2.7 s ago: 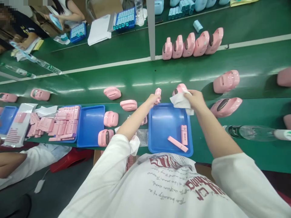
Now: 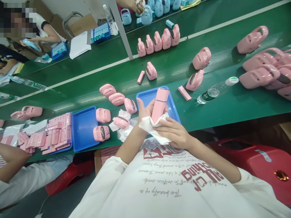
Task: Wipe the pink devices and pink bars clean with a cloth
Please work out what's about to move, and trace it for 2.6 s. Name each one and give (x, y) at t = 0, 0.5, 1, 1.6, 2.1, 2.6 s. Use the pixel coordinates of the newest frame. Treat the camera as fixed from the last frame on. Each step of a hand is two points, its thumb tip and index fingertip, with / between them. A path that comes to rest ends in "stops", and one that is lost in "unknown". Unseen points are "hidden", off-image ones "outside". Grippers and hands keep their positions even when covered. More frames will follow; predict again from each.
white cloth: (154, 128) (181, 107) (161, 114) (186, 109) (194, 108) (188, 119)
pink bar: (160, 105) (158, 113) (164, 111) (171, 109) (173, 99) (183, 104)
left hand: (136, 97)/(163, 98) (152, 103)/(163, 108) unknown
right hand: (166, 140)/(155, 136) (184, 110)/(176, 107) (172, 118)/(165, 112) (193, 104)/(186, 108) (196, 105)/(189, 103) (188, 114)/(184, 112)

